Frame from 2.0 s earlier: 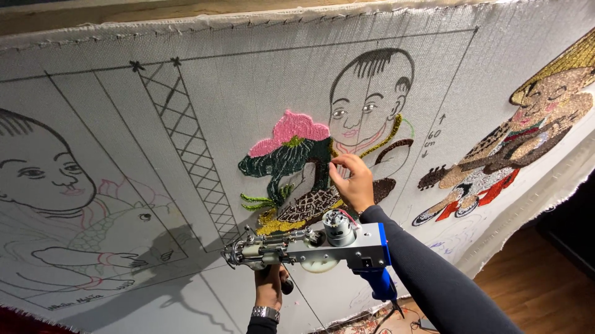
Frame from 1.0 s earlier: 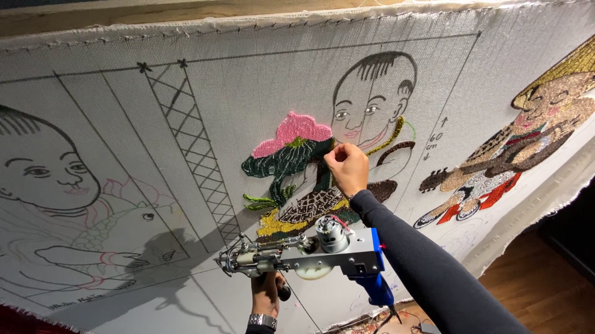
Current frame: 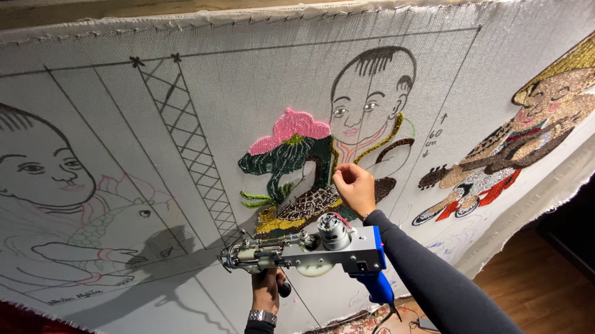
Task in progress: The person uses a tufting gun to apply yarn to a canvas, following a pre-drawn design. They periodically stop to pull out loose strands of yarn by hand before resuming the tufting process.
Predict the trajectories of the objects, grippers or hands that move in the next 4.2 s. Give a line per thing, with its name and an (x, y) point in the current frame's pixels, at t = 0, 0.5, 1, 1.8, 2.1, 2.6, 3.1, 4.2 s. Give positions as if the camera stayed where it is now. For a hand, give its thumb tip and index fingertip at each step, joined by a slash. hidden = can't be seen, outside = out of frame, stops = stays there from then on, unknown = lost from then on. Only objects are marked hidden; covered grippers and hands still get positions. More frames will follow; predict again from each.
silver and blue tufting gun: (314, 253) (321, 251) (362, 231) (459, 230) (459, 231) (456, 233) (451, 231) (454, 227)
left hand: (274, 261)/(275, 269) (278, 256)/(279, 264) (307, 230)/(304, 232) (319, 189)/(325, 193) (326, 182)/(330, 186) (329, 185)/(329, 185) stops
right hand: (337, 172)/(338, 170) (343, 193)/(339, 199) (434, 261)/(391, 248) (476, 264)/(466, 257) (476, 267)/(470, 261) (475, 270)/(472, 266) (470, 265)/(466, 262) (470, 263)/(468, 261)

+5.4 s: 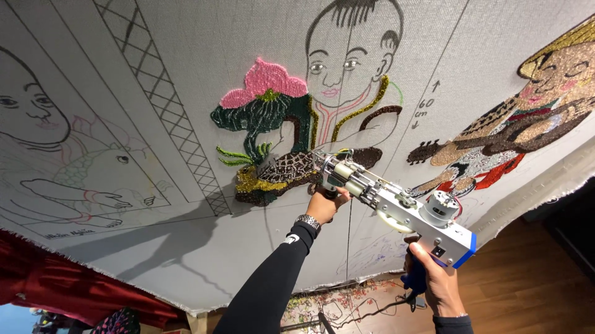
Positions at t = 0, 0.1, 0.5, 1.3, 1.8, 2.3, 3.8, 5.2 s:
silver and blue tufting gun: (403, 212) (404, 209) (403, 211) (383, 207) (377, 205) (376, 204) (345, 196) (335, 201)
left hand: (350, 196)/(345, 193) (349, 198)/(346, 197) (351, 198)/(348, 201) (339, 202)/(333, 204) (336, 201)/(332, 203) (335, 201)/(332, 202) (303, 185)/(291, 186) (281, 171)/(277, 164)
right hand: (414, 246)/(415, 245) (414, 245)/(414, 244) (413, 247)/(415, 245) (388, 243)/(392, 246) (380, 237)/(385, 242) (379, 236)/(384, 240) (341, 238)/(353, 230) (330, 245)/(334, 242)

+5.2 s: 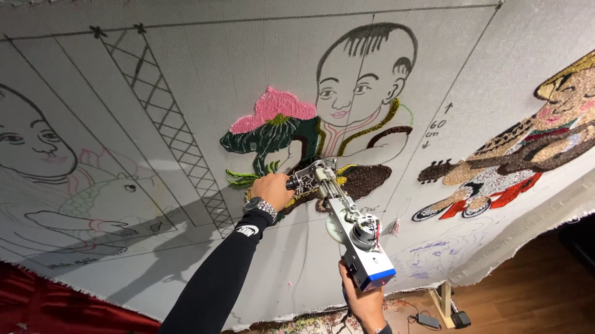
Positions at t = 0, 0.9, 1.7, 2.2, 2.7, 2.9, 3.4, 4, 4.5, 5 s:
silver and blue tufting gun: (347, 221) (349, 217) (351, 213) (353, 211) (354, 211) (355, 210) stops
left hand: (291, 190)/(288, 181) (292, 186)/(288, 177) (292, 184)/(288, 178) (291, 182)/(288, 173) (292, 181)/(289, 174) (292, 179)/(288, 168) (292, 177)/(290, 170) stops
right hand: (341, 267)/(346, 264) (345, 264)/(349, 264) (345, 263)/(349, 266) (346, 261)/(350, 264) (348, 261)/(353, 259) (347, 261)/(351, 263) (349, 261)/(351, 262) (348, 260)/(350, 260) (346, 261)/(347, 259) (350, 262)/(356, 251)

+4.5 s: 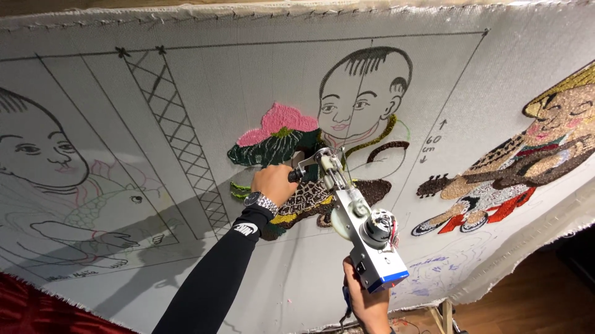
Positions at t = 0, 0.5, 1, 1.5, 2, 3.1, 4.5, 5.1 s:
silver and blue tufting gun: (356, 218) (358, 221) (357, 216) (359, 215) (364, 221) (420, 240) (402, 240) (394, 238)
left hand: (293, 183)/(291, 181) (295, 183)/(293, 180) (296, 182)/(293, 180) (296, 183)/(293, 179) (305, 187)/(299, 182) (324, 152)/(315, 153) (354, 223)/(349, 220) (351, 228)/(349, 232)
right hand: (346, 268)/(347, 266) (349, 269)/(355, 258) (350, 268)/(352, 264) (350, 265)/(353, 262) (355, 271)/(364, 252) (422, 299)/(420, 286) (409, 289)/(403, 272) (400, 288)/(399, 291)

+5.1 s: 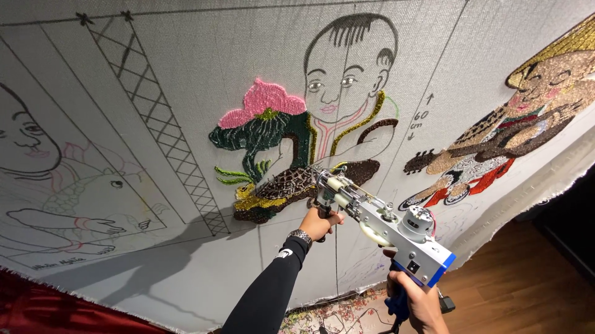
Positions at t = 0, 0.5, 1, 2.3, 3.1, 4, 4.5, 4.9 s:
silver and blue tufting gun: (386, 225) (397, 228) (399, 228) (386, 226) (384, 227) (378, 223) (349, 213) (340, 217)
left hand: (342, 216)/(340, 221) (311, 183)/(313, 180) (304, 167)/(306, 169) (344, 214)/(336, 215) (341, 215)/(336, 214) (339, 212)/(334, 213) (305, 196)/(292, 195) (292, 195)/(284, 189)
right hand: (394, 274)/(394, 277) (402, 272)/(401, 274) (403, 273)/(402, 271) (395, 274)/(395, 277) (391, 276)/(390, 280) (383, 270)/(379, 267) (350, 263)/(352, 260) (342, 266)/(345, 269)

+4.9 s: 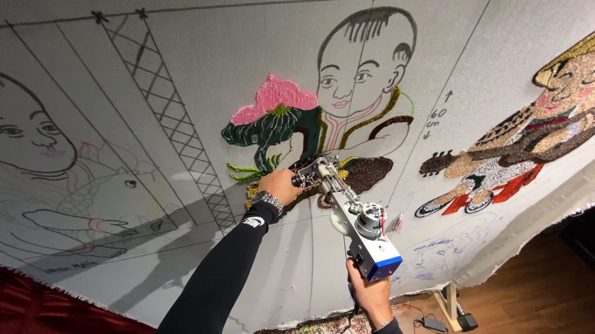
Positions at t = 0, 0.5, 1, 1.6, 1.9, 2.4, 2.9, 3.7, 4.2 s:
silver and blue tufting gun: (350, 212) (351, 212) (352, 210) (355, 207) (355, 208) (355, 207) (356, 206) (358, 203) (358, 201)
left hand: (301, 190)/(294, 183) (300, 187)/(293, 178) (299, 184)/(293, 178) (299, 181)/(293, 174) (300, 181)/(293, 173) (302, 179)/(293, 173) (302, 176)/(294, 172) (300, 174)/(291, 170) (300, 171)/(293, 164)
right hand: (350, 263)/(353, 266) (350, 263)/(350, 260) (349, 260)/(350, 257) (350, 257)/(352, 252) (349, 258)/(350, 256) (350, 258)/(351, 256) stops

